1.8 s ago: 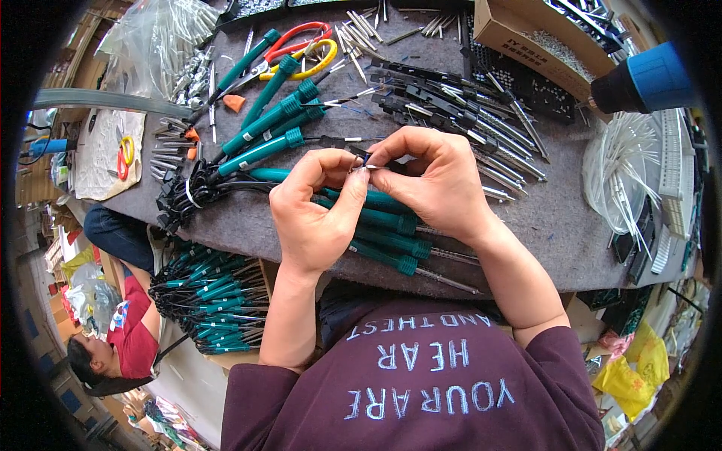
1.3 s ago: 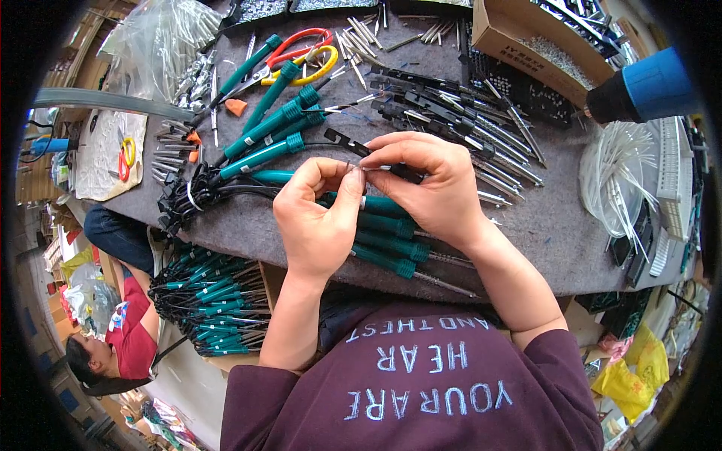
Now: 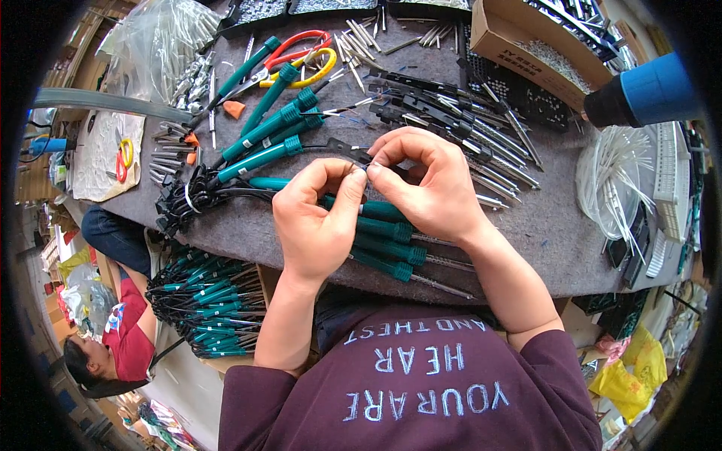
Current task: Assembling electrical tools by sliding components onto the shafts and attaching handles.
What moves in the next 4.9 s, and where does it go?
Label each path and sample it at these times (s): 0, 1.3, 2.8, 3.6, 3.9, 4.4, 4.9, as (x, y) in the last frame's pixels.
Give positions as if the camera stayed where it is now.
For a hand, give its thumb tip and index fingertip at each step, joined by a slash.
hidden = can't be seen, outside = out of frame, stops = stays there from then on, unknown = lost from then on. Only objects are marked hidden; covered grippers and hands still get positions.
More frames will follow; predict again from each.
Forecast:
metal heating shaft with black bracket: (400, 173) (405, 189) (420, 178) stops
left hand: (360, 174)/(357, 174) (341, 173)/(339, 173) (371, 185)/(370, 182) (364, 186)/(357, 173) (373, 184)/(364, 181) (372, 191)/(362, 186) (377, 187)/(363, 192)
right hand: (375, 173)/(382, 167) (368, 172)/(371, 165) (387, 182)/(391, 175) (395, 176)/(399, 171) (393, 180)/(398, 174) (390, 183)/(392, 178) (389, 183)/(392, 180)

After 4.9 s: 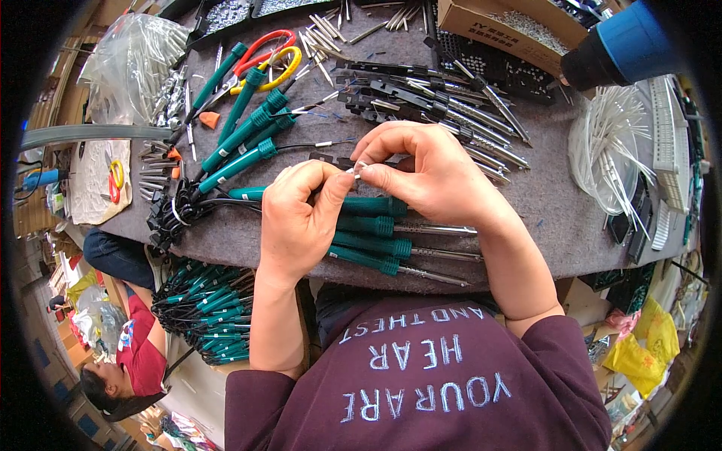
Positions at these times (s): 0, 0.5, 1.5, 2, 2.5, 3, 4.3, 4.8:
metal heating shaft with black bracket: (397, 167) (399, 165) (393, 182) (392, 174) (387, 171) (389, 170) (391, 178) (393, 172)
left hand: (352, 181)/(338, 187) (347, 184)/(339, 177) (334, 193)/(334, 191) (332, 180)/(328, 181) (334, 178)/(330, 180) (341, 179)/(335, 169) (331, 171)/(328, 170) (333, 170)/(328, 165)
right hand: (363, 175)/(367, 172) (365, 177)/(367, 172) (352, 164)/(345, 164) (352, 173)/(347, 168) (353, 179)/(347, 168) (354, 171)/(351, 167) (353, 172)/(354, 159) (353, 179)/(359, 168)

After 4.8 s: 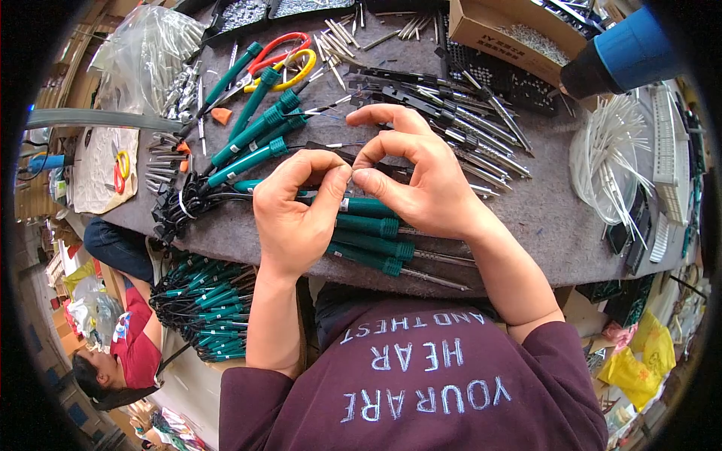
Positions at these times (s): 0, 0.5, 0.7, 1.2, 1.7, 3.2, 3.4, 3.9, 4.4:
left hand: (342, 171)/(338, 165) (344, 172)/(343, 173) (346, 173)/(345, 174) (345, 170)/(343, 171) (347, 166)/(342, 161) (355, 175)/(351, 171) (336, 170)/(335, 168) (351, 174)/(344, 173) (357, 174)/(349, 175)
right hand: (362, 180)/(368, 170) (361, 185)/(370, 170) (362, 181)/(371, 169) (364, 175)/(365, 162) (360, 181)/(369, 166) (371, 185)/(372, 174) (372, 181)/(373, 170) (375, 175)/(377, 166) (378, 172)/(379, 168)

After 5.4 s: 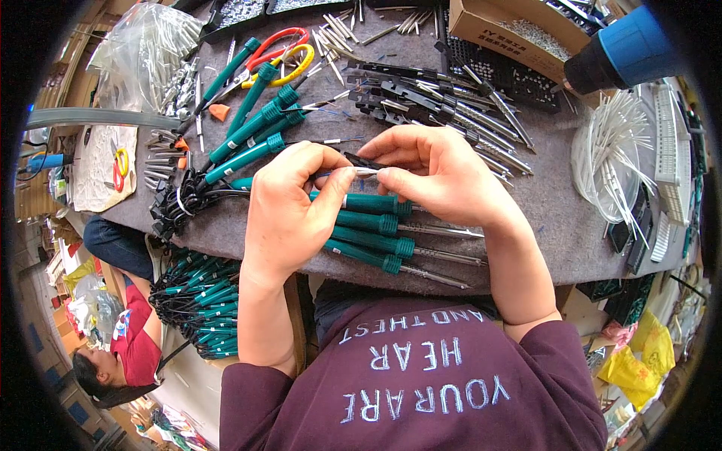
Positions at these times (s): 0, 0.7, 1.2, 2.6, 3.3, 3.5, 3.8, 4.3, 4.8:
metal heating shaft with black bracket: (406, 171) (407, 174) (406, 175) (405, 173) (420, 177) (429, 184) (433, 183) (430, 181) (436, 194)
green tool handle with cord: (245, 184) (245, 184) (245, 184) (287, 177) (317, 177) (351, 182) (352, 183) (368, 180) (385, 190)
left hand: (347, 175)/(339, 171) (348, 173)/(347, 156) (347, 171)/(346, 158) (326, 172)/(321, 168) (320, 187)/(321, 167) (353, 185)/(355, 170) (359, 195)/(356, 178) (379, 188)/(373, 175) (381, 200)/(382, 182)
right hand: (381, 179)/(367, 156) (370, 177)/(372, 167) (372, 177)/(373, 169) (373, 168)/(382, 162) (383, 187)/(389, 186) (425, 198)/(408, 171) (434, 187)/(419, 163) (433, 186)/(417, 161) (435, 171)/(432, 157)

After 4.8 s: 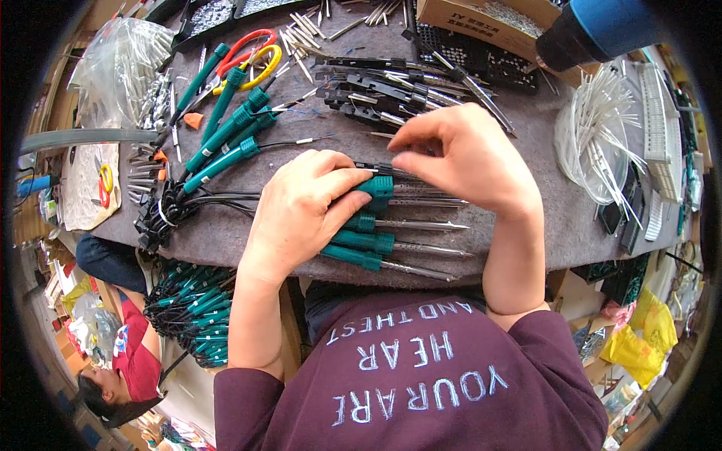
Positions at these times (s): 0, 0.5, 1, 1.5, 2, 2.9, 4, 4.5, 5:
metal heating shaft with black bracket: (412, 186) (397, 184) (397, 184) (397, 184) (397, 184) (397, 184) hidden hidden hidden
green tool handle with cord: (361, 186) (332, 182) stops
metal heating shaft with black bracket: (412, 175) (386, 164) (367, 152) (342, 157) (356, 153) hidden (350, 151) stops
green tool handle with cord: (222, 165) (222, 165) (222, 165) (222, 165) (222, 165) (225, 164) (228, 179) stops
left hand: (356, 197)/(356, 178) (328, 163)/(326, 152) (321, 159)/(330, 140) (307, 160)/(298, 156) (302, 169)/(292, 166) (316, 139)/(311, 135) (297, 154)/(293, 155) (296, 156)/(296, 159) (296, 158)/(298, 164)
right hand: (410, 163)/(407, 148) (396, 166)/(398, 150) (375, 159)/(380, 141) (344, 164)/(352, 152) (340, 165)/(328, 153) unknown

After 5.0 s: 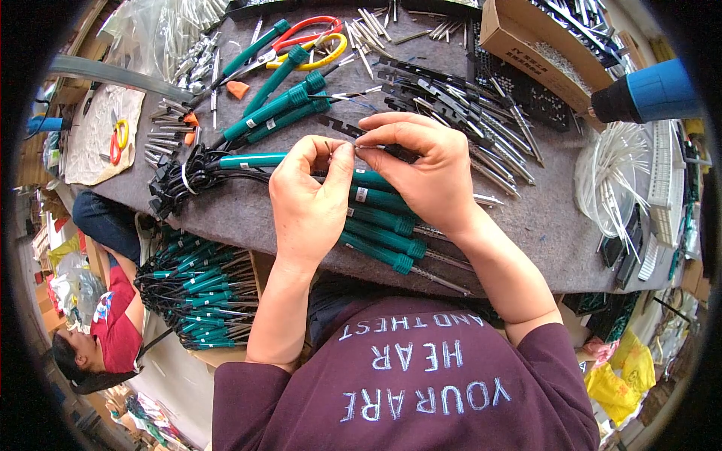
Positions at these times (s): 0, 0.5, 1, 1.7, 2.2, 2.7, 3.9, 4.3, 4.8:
metal heating shaft with black bracket: (402, 153) (402, 156) (403, 155) (406, 160) (416, 153) (416, 159) (416, 166) stops
left hand: (348, 148)/(347, 154) (351, 149)/(346, 146) (358, 156)/(349, 157) (365, 154)/(358, 150) (369, 160)/(364, 156) (356, 160)/(358, 156) (372, 171)/(361, 166) (353, 172)/(347, 161) (372, 175)/(360, 171)
right hand: (367, 154)/(363, 139) (371, 151)/(372, 142) (372, 154)/(375, 146) (374, 164)/(376, 149) (389, 144)/(388, 145) (385, 169)/(390, 163) (385, 175)/(386, 165) (388, 168)/(390, 160) (387, 176)/(389, 168)

